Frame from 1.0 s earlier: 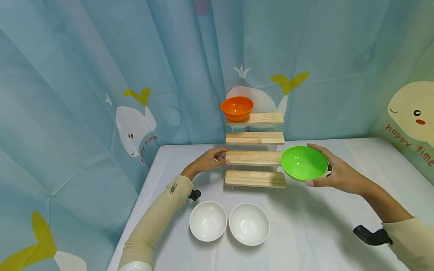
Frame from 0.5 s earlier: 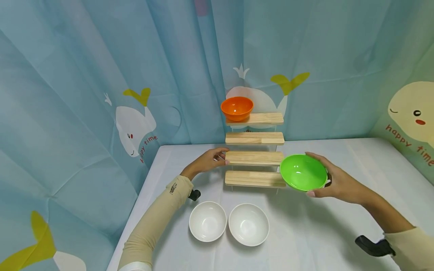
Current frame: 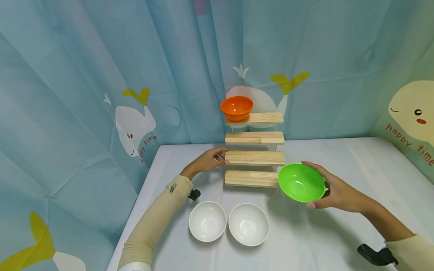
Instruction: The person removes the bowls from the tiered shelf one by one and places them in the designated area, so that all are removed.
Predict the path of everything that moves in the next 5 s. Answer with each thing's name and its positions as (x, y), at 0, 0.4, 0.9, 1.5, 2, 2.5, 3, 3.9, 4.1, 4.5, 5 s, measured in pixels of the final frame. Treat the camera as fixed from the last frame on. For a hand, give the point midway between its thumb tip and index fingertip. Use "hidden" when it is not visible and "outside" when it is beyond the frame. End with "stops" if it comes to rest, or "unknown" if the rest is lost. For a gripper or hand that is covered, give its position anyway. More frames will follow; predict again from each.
green bowl: (302, 183) (300, 194) (300, 200) (298, 212) (296, 223) (294, 226) stops
right hand: (313, 183) (313, 193) (312, 199) (311, 210) (309, 220) (307, 223) (311, 225) (311, 225) (313, 223) (322, 205) (322, 168)

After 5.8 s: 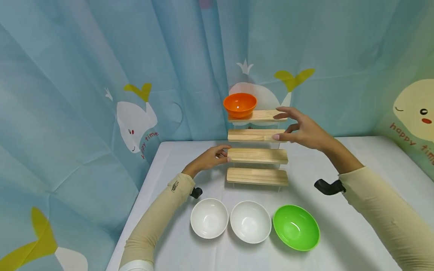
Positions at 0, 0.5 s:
right hand: (283, 123) (266, 107)

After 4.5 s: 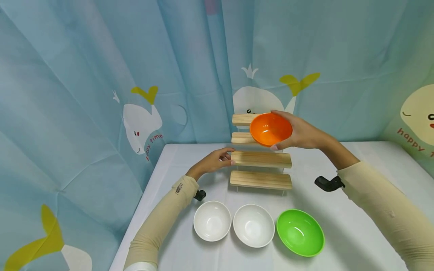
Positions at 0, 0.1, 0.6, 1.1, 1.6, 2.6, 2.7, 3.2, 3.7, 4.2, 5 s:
orange bowl: (271, 129) (274, 132) (291, 144) (304, 156) (314, 166) (324, 182) (326, 183) (332, 191) (337, 200) (341, 209) (347, 226)
right hand: (279, 129) (283, 131) (300, 144) (313, 156) (323, 167) (335, 183) (336, 184) (342, 191) (347, 200) (351, 209) (357, 224)

